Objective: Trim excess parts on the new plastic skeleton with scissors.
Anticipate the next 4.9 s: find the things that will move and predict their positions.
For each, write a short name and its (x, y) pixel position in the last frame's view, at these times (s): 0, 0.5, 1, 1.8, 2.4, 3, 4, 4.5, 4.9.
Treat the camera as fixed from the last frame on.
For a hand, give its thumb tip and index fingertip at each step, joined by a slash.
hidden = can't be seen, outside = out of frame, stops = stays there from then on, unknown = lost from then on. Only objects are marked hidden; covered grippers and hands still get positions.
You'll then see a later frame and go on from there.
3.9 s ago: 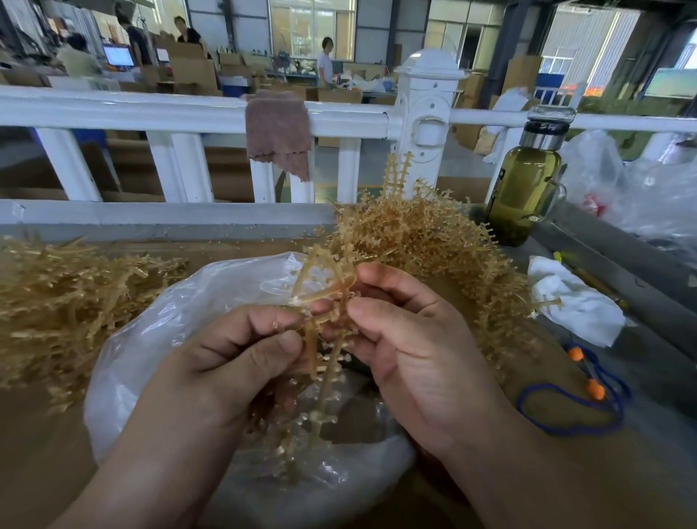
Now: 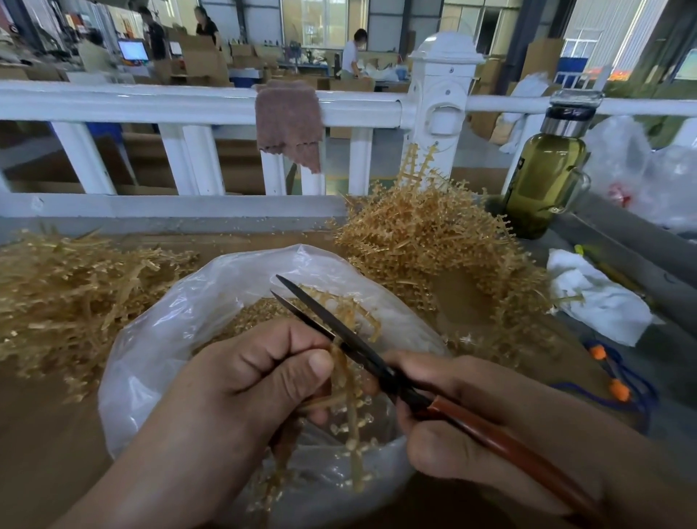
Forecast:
red-handled scissors: hidden hidden hidden (379, 296) (405, 324) (375, 360) stops
amber branched plastic skeleton: hidden hidden hidden (306, 349) (233, 302) (227, 303) (232, 302) stops

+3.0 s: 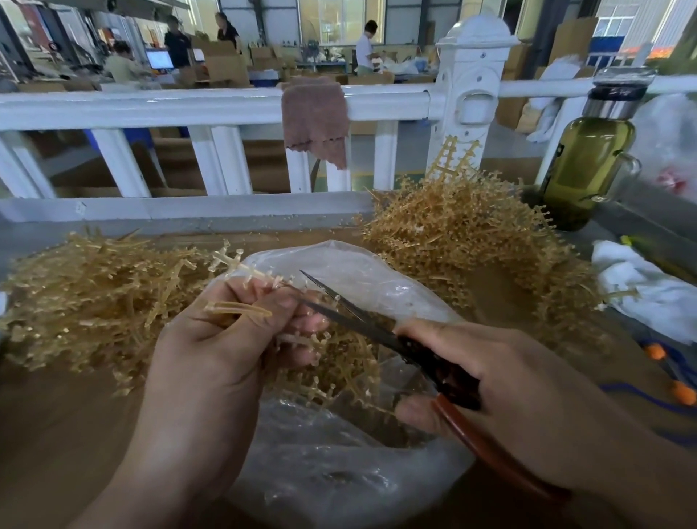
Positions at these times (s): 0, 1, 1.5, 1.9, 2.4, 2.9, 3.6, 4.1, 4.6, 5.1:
left hand: (291, 298)/(285, 302) (300, 301)/(311, 300) (304, 308)/(317, 312) unknown
right hand: (401, 422)/(385, 326) (402, 421)/(390, 334) (401, 416)/(389, 335) (401, 415)/(392, 346) (405, 417)/(392, 324) (406, 413)/(396, 328) (406, 404)/(402, 349) (406, 402)/(398, 347) (406, 398)/(405, 349) (406, 402)/(401, 353)

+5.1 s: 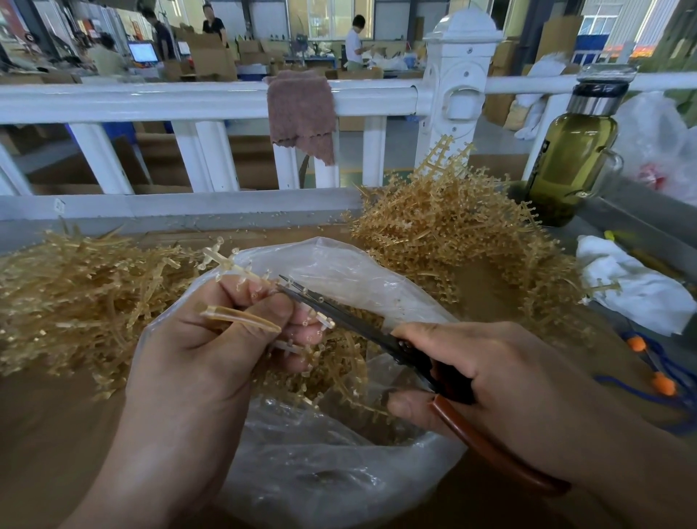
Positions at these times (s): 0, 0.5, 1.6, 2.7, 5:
left hand: (291, 308)/(276, 305) (291, 307)/(301, 325) (291, 314)/(269, 319) (281, 304)/(273, 317) (280, 297)/(299, 303)
right hand: (390, 400)/(386, 350) (388, 413)/(386, 362) (387, 397)/(392, 368) (390, 395)/(404, 377) (387, 402)/(382, 350)

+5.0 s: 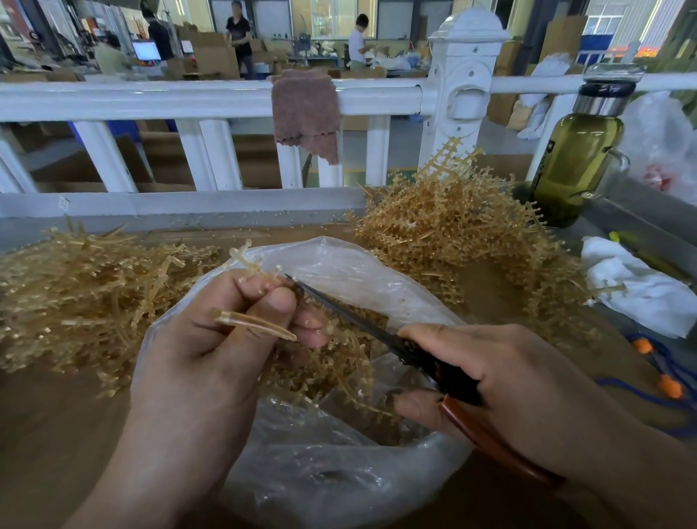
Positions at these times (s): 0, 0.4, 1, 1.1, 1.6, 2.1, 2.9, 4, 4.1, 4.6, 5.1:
amber branched plastic skeleton: (274, 300) (265, 294) (283, 301) (284, 301) (281, 301) (279, 301) (284, 305) (292, 308) (291, 307) (294, 311) (302, 311)
left hand: (288, 295)/(307, 301) (291, 288)/(301, 299) (317, 299)/(312, 299) (313, 299)/(315, 298) (304, 303)/(312, 302) (299, 308)/(303, 302) (290, 299)/(298, 307) (286, 300)/(296, 318) (285, 302)/(298, 319) (277, 288)/(287, 304) (301, 302)/(299, 314)
right hand: (394, 401)/(388, 349) (397, 403)/(387, 345) (399, 404)/(390, 331) (400, 401)/(390, 333) (395, 394)/(397, 358) (396, 394)/(402, 365) (396, 409)/(385, 345) (392, 392)/(394, 362) (394, 394)/(396, 364) (387, 409)/(379, 349) (388, 401)/(390, 324)

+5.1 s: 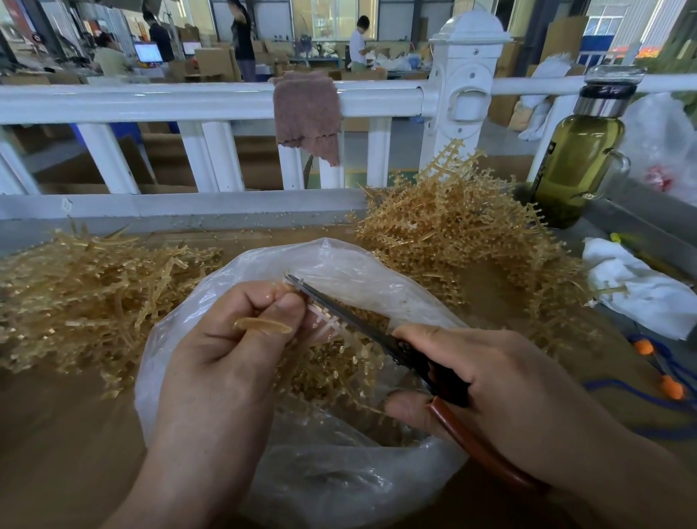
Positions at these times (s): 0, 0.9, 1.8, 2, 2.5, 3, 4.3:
red-handled scissors: (408, 354) (409, 357) (410, 355) (409, 358) (412, 356) (428, 348) (470, 303)
amber branched plastic skeleton: (303, 314) (305, 318) (304, 317) (306, 318) (308, 318) (302, 316) (351, 317)
left hand: (302, 305)/(301, 316) (295, 306)/(300, 316) (295, 305)/(299, 311) (317, 319)/(308, 314) (300, 312)/(311, 318) (300, 305)/(311, 316) (366, 354)/(339, 334)
right hand: (389, 403)/(391, 327) (389, 397)/(389, 363) (387, 394)/(400, 375) (384, 396)/(391, 369) (386, 392)/(408, 377) (395, 383)/(390, 348) (424, 326)/(427, 274)

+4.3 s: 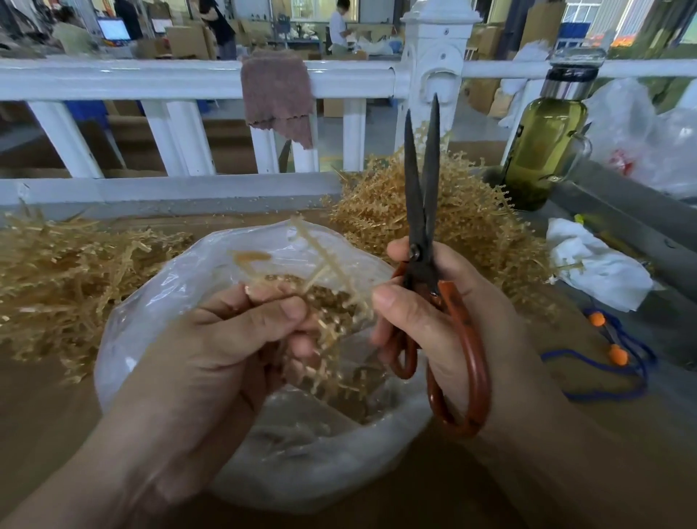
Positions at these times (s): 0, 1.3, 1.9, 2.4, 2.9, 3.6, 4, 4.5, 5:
red-handled scissors: (423, 273) (367, 331) (371, 330) stops
amber branched plastic skeleton: (307, 289) (222, 252) (227, 254) stops
left hand: (318, 323)/(299, 308) (239, 276)/(243, 281) (245, 276)/(251, 287) (253, 273)/(251, 278) (241, 276)/(241, 275) (241, 277)/(244, 277) (241, 276)/(239, 269) (251, 274)/(248, 276) (249, 276)/(252, 280)
right hand: (377, 296)/(384, 247) (345, 385)/(352, 323) (345, 380)/(355, 331) (344, 376)/(357, 346) (345, 371)/(374, 356) (349, 369)/(383, 359) (351, 370)/(381, 357) (351, 372)/(370, 349) (352, 368)/(370, 352)

